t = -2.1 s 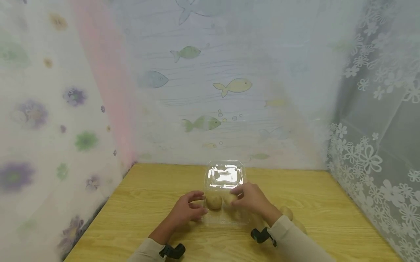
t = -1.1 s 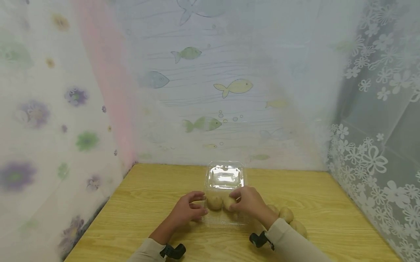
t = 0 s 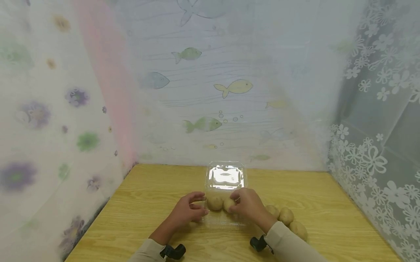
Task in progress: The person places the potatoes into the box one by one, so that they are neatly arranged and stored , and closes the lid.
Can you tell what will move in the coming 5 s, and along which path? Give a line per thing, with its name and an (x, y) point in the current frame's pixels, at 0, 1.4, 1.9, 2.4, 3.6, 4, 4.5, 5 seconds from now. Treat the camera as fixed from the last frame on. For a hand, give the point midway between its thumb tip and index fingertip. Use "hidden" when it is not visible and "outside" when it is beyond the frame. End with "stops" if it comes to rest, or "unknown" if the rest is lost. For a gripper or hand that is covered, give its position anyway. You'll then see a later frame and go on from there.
right hand: (227, 205) (228, 204) (230, 201) (238, 197) (263, 193) (267, 194) (269, 198) (268, 206)

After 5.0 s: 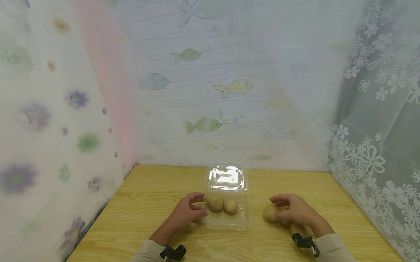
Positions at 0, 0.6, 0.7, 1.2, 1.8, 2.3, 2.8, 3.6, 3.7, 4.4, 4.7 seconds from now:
small yellow potato: (271, 213) (271, 213) (271, 213) (271, 214) (270, 211) (269, 204) (264, 200) (252, 196) (250, 196) (238, 199) (233, 201)
right hand: (268, 207) (268, 210) (268, 211) (267, 212) (267, 208) (265, 203) (261, 199) (249, 196) (247, 196) (235, 200) (231, 201)

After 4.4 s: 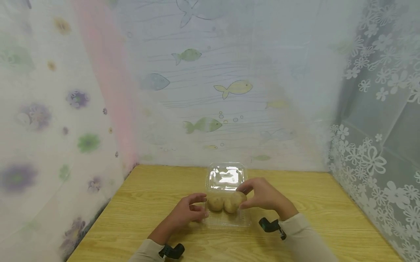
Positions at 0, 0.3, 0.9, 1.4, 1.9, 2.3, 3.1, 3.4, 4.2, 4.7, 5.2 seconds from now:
small yellow potato: (238, 199) (234, 201) (225, 206) (220, 209) (218, 212) (216, 212) stops
right hand: (235, 200) (231, 202) (223, 206) (218, 209) (215, 212) stops

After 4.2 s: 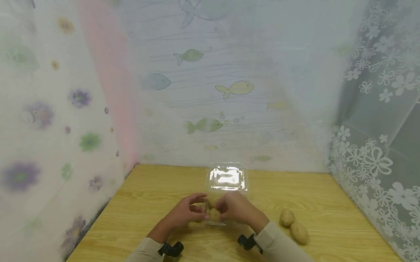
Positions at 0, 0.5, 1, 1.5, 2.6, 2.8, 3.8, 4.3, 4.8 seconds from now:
right hand: (215, 215) (218, 215) (216, 215) (219, 208) (253, 199) (258, 199) (286, 204) (287, 208) (286, 212)

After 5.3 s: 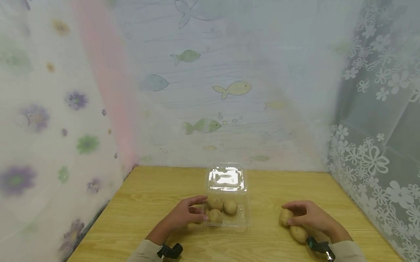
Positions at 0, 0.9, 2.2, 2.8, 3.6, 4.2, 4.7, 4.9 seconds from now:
small yellow potato: (286, 217) (284, 217) (273, 204) (263, 202) (250, 203) (242, 206) (237, 209) (235, 211)
right hand: (283, 212) (280, 213) (269, 201) (259, 200) (246, 201) (238, 204) (233, 207) (232, 209)

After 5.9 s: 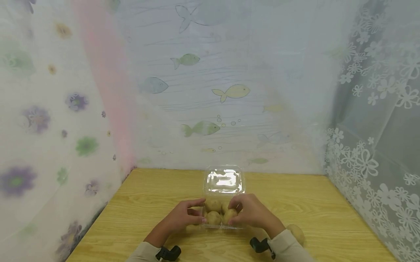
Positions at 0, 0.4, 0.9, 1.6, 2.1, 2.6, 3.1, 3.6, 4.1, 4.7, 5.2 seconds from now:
right hand: (227, 217) (227, 219) (227, 219) (227, 218) (227, 218) (227, 218) (229, 214) (240, 212) (253, 209) (270, 209) (289, 217)

